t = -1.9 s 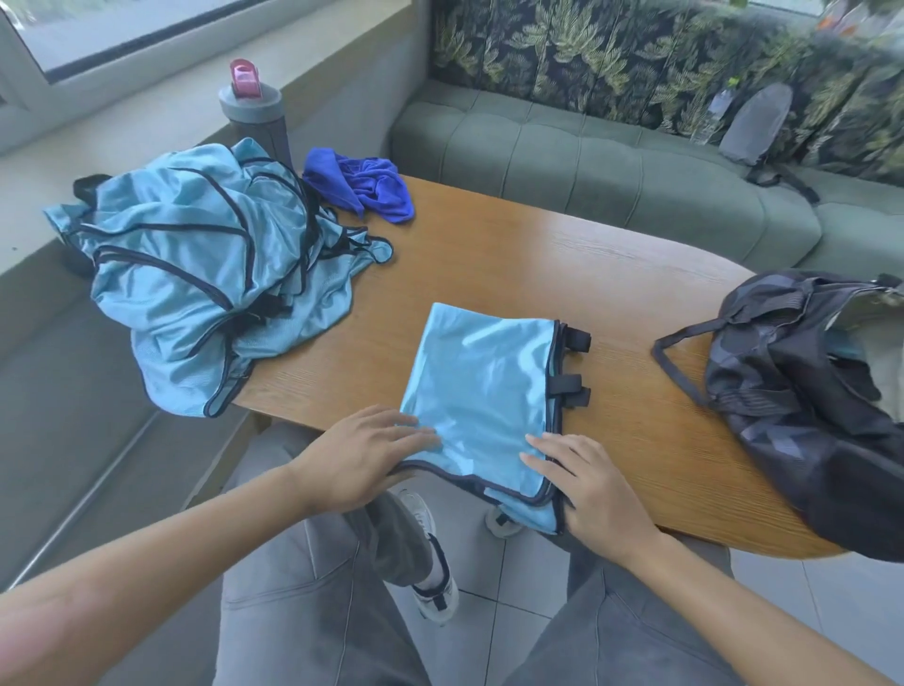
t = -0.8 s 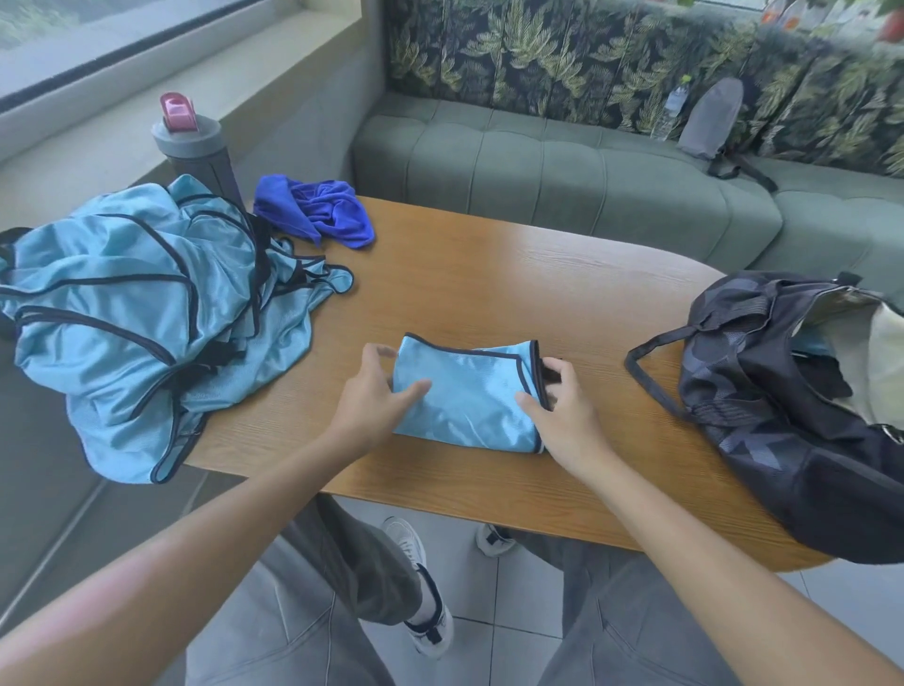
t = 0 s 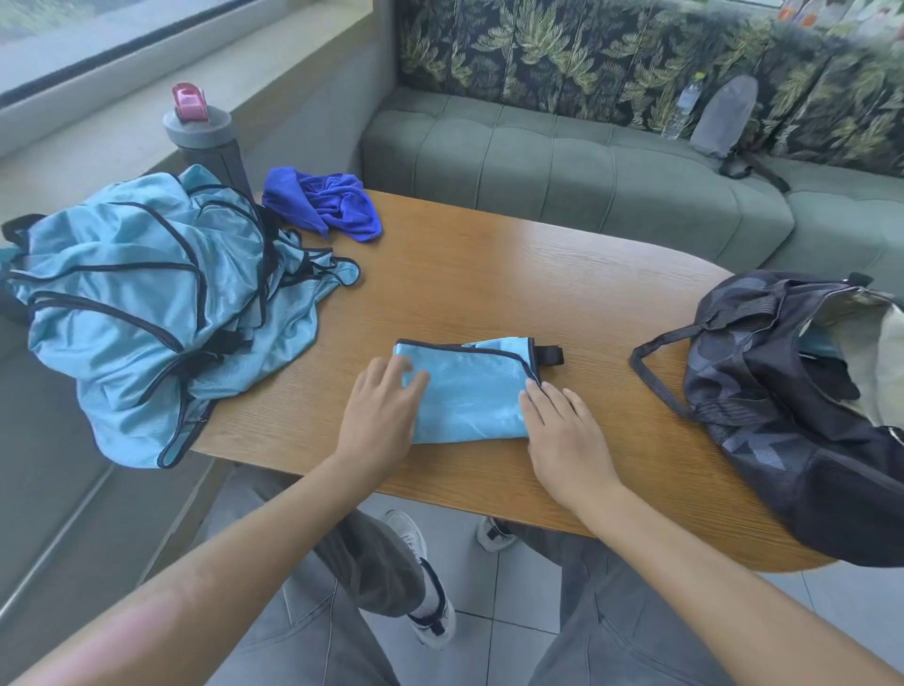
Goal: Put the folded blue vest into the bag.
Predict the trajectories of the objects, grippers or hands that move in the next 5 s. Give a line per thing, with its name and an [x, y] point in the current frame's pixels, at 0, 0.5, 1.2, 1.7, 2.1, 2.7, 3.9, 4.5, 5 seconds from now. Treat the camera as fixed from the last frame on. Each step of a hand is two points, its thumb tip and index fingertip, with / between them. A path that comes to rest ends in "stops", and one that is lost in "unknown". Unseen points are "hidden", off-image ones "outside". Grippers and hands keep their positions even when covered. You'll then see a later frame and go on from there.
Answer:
light blue vest with black trim: [468, 392] [468, 386] [468, 382] [466, 379] [466, 378] [469, 401] [467, 411] [468, 449] [471, 410]
left hand: [398, 408]/[414, 386] [444, 398]/[441, 356] [442, 397]/[427, 350] [441, 395]/[426, 350] [443, 393]/[419, 351] [423, 385]/[416, 367] [425, 486]/[456, 426] [392, 496]/[451, 464] [433, 392]/[413, 421]
right hand: [543, 435]/[532, 396] [556, 384]/[537, 379] [518, 395]/[541, 387] [523, 392]/[529, 380] [555, 386]/[559, 381] [499, 427]/[503, 402] [479, 501]/[477, 439] [515, 514]/[497, 476] [510, 395]/[518, 411]

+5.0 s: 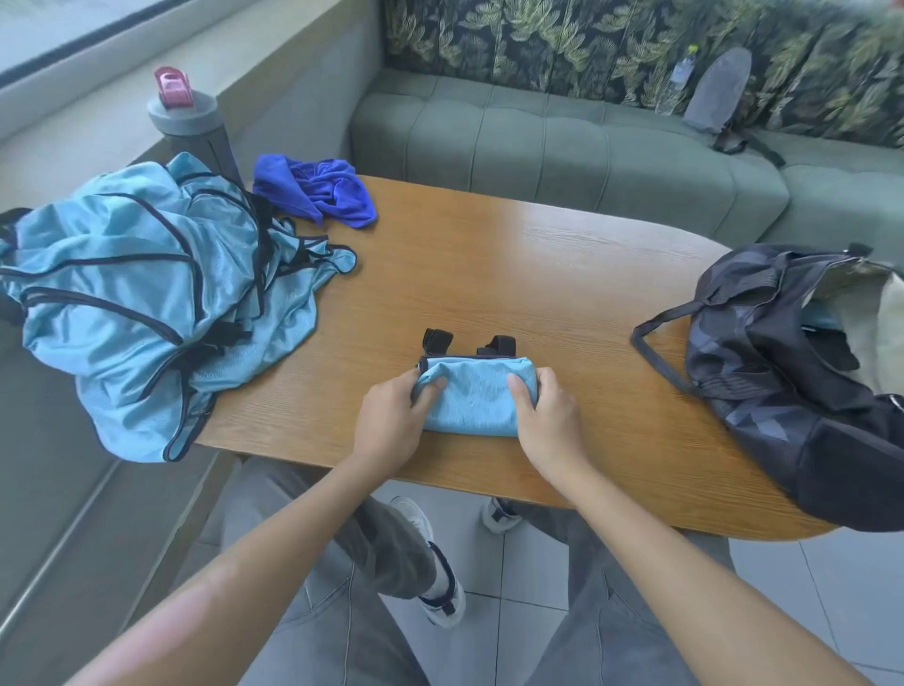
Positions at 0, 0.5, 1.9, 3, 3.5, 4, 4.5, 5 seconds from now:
light blue vest with black trim: [476, 393] [473, 388] [526, 379] [785, 363] [877, 331] [836, 300] [799, 307] [785, 317]
left hand: [437, 376]/[418, 407] [434, 371]/[456, 340] [485, 374]/[496, 370] [754, 355]/[733, 332] [858, 295]/[849, 273] [824, 307]/[808, 310] [776, 283]/[765, 296] [758, 304]/[756, 297]
right hand: [515, 377]/[523, 393] [504, 351]/[521, 347] [607, 364]/[518, 393] [854, 371]/[819, 356] outside [847, 310]/[827, 299] [850, 295]/[825, 302] [825, 320]/[798, 310]

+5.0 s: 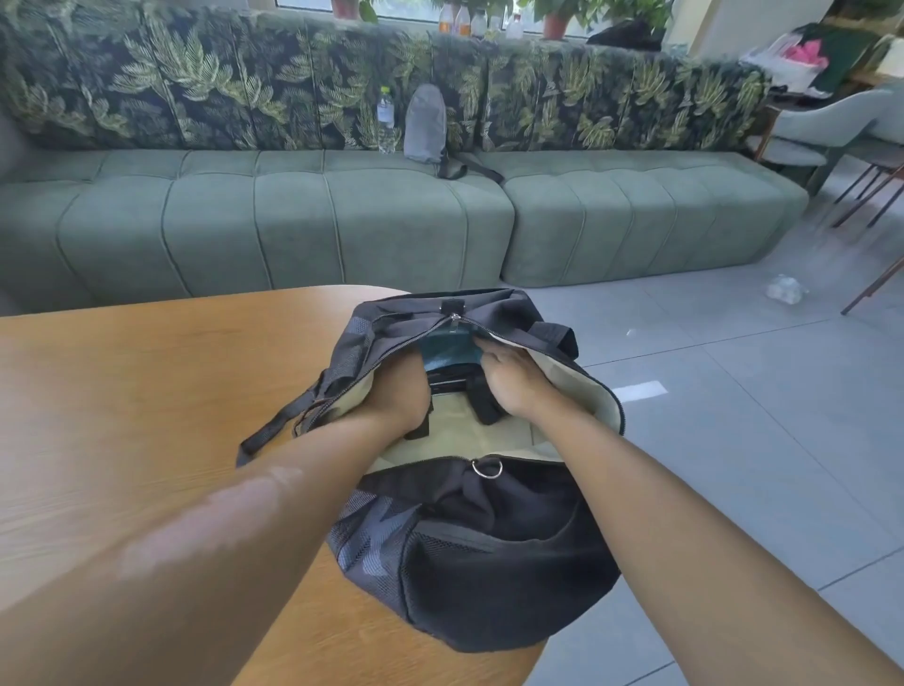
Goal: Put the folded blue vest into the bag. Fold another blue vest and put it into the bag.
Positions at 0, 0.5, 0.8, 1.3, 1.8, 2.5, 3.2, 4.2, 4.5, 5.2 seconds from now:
left hand: [410, 368]/[415, 355] [446, 387]/[447, 339] [459, 383]/[440, 340] [274, 528]/[289, 519] outside outside outside outside outside outside
right hand: [486, 361]/[469, 352] [472, 374]/[482, 347] [488, 349]/[470, 313] [428, 445]/[395, 404] [54, 624]/[17, 567] outside outside outside/[62, 467] [55, 569]/[79, 553] [103, 559]/[104, 560]

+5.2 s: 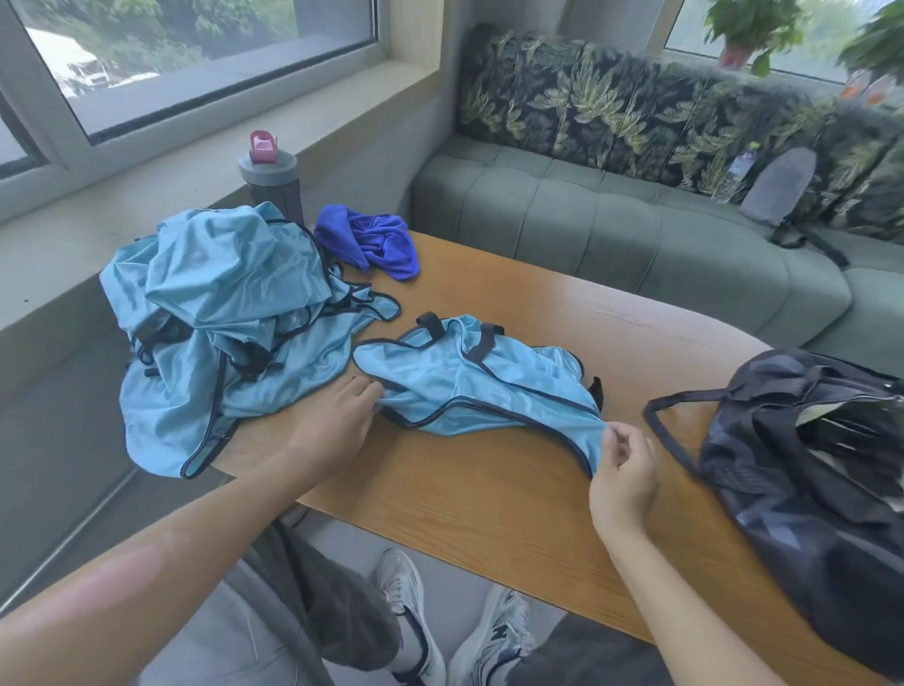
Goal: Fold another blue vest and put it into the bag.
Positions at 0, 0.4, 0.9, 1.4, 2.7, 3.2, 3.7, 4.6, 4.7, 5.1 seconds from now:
light blue vest with black trim: [483, 382] [487, 391] [481, 424] [495, 471] outside outside outside outside outside outside
left hand: [373, 409]/[370, 407] [425, 452]/[420, 438] [368, 451]/[367, 449] [349, 375]/[347, 382] unknown
right hand: [615, 432]/[604, 432] [572, 489]/[571, 451] [515, 593]/[530, 522] [669, 446]/[662, 448] unknown

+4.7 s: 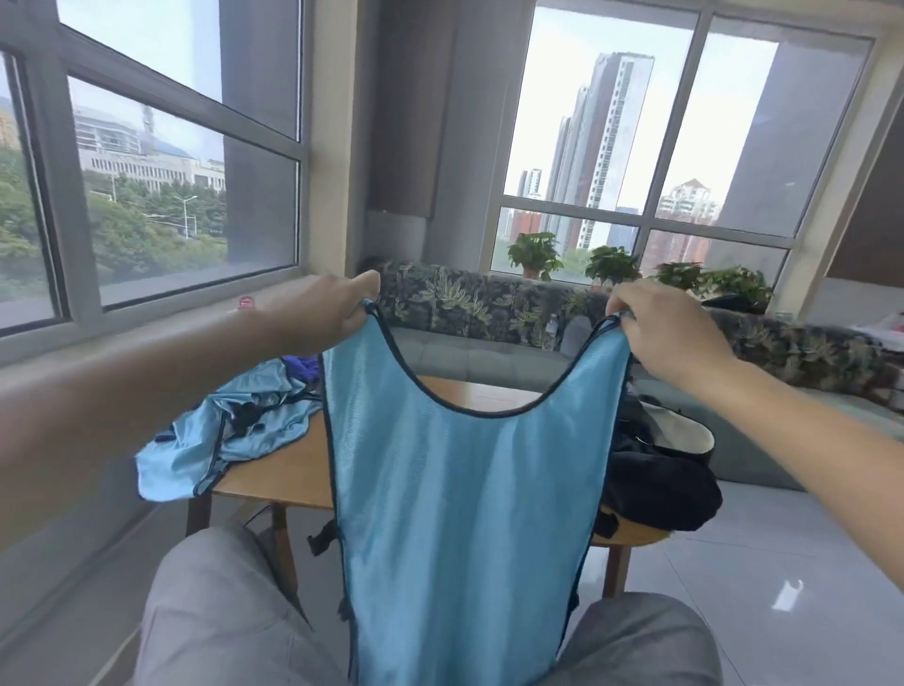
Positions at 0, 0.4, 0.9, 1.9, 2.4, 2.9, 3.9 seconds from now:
light blue vest with black trim: [466, 545] [449, 522] [443, 518] [439, 534] [433, 487] [434, 466] [439, 454]
left hand: [364, 305]/[366, 300] [378, 347]/[382, 345] [382, 407]/[384, 408] [399, 437]/[393, 425] [414, 406]/[410, 395] [421, 385]/[419, 374] [406, 407]/[394, 400]
right hand: [629, 312]/[613, 316] [555, 361]/[543, 362] [508, 419]/[496, 419] [479, 450]/[479, 439] [467, 417]/[471, 406] [471, 393]/[477, 385] [484, 421]/[491, 412]

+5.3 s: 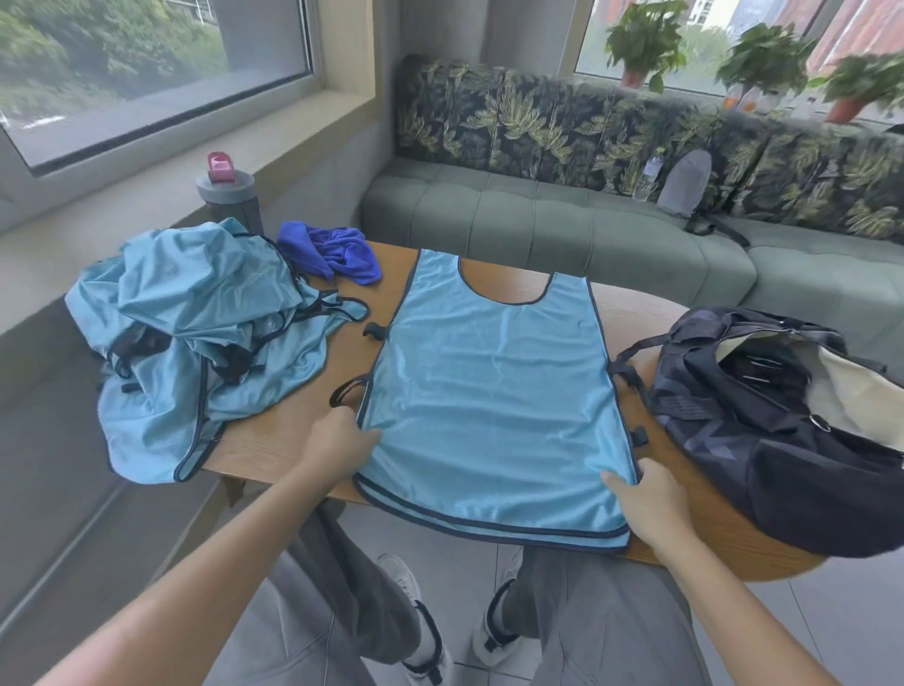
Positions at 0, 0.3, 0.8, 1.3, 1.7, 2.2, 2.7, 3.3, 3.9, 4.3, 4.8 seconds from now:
light blue vest with black trim: [492, 403] [495, 405] [497, 412] [494, 423] [498, 402] [496, 462] [499, 471] [495, 418] [481, 415] [485, 405] [487, 416]
left hand: [379, 434]/[360, 447] [366, 460]/[353, 466] [344, 477]/[343, 476] [345, 496]/[351, 491] [338, 437]/[353, 442] [327, 423]/[326, 444] [328, 397]/[310, 405] [373, 328]/[352, 338] [389, 331]/[382, 324] [394, 314]/[385, 324] [407, 319]/[395, 313]
right hand: [604, 472]/[617, 483] [623, 486]/[619, 492] [659, 533]/[641, 521] [638, 554]/[644, 549] [662, 503]/[676, 505] [697, 494]/[691, 503] [690, 448]/[688, 472] [653, 363]/[650, 364] [588, 350]/[586, 352] [589, 329]/[587, 331] [580, 341]/[583, 333]

